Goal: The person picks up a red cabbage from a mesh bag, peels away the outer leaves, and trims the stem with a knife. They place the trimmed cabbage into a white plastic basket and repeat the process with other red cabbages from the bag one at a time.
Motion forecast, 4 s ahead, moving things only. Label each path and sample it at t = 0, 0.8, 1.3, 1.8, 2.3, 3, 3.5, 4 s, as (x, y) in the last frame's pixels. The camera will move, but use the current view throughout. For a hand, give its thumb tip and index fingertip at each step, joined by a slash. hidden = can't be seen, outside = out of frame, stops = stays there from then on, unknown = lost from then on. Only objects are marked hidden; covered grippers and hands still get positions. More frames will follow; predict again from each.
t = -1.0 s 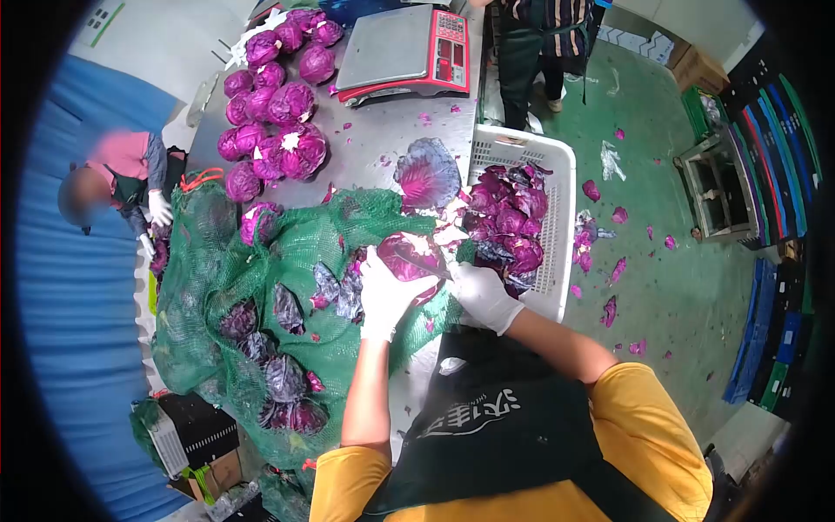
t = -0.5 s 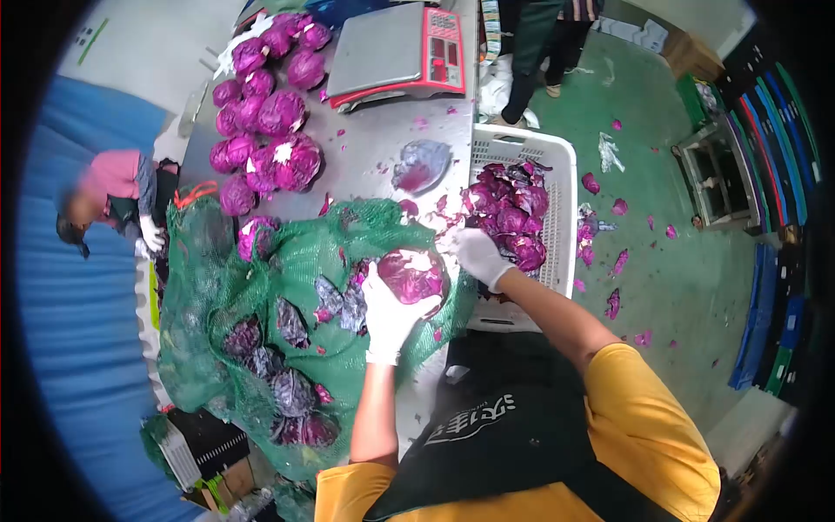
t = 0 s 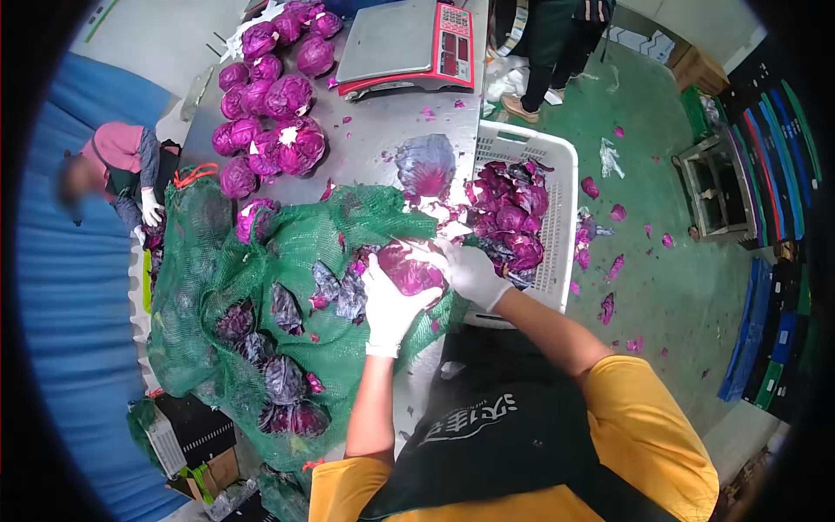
red cabbage: (410, 270) (408, 285) (426, 272) (418, 283) (416, 279) (419, 268) (425, 278) (430, 287)
small knife: (425, 248) (462, 243) (445, 252) (473, 215) (418, 250) hidden hidden hidden
left hand: (436, 292)/(369, 256) (424, 303)/(365, 278) (457, 291)/(390, 259) (438, 308)/(377, 269) (436, 305)/(375, 264) (434, 293)/(418, 290) unknown
right hand: (431, 262)/(439, 250) (474, 263)/(465, 251) (451, 280)/(456, 244) (466, 233)/(472, 233) (435, 283)/(438, 260) (436, 276)/(447, 258) unknown

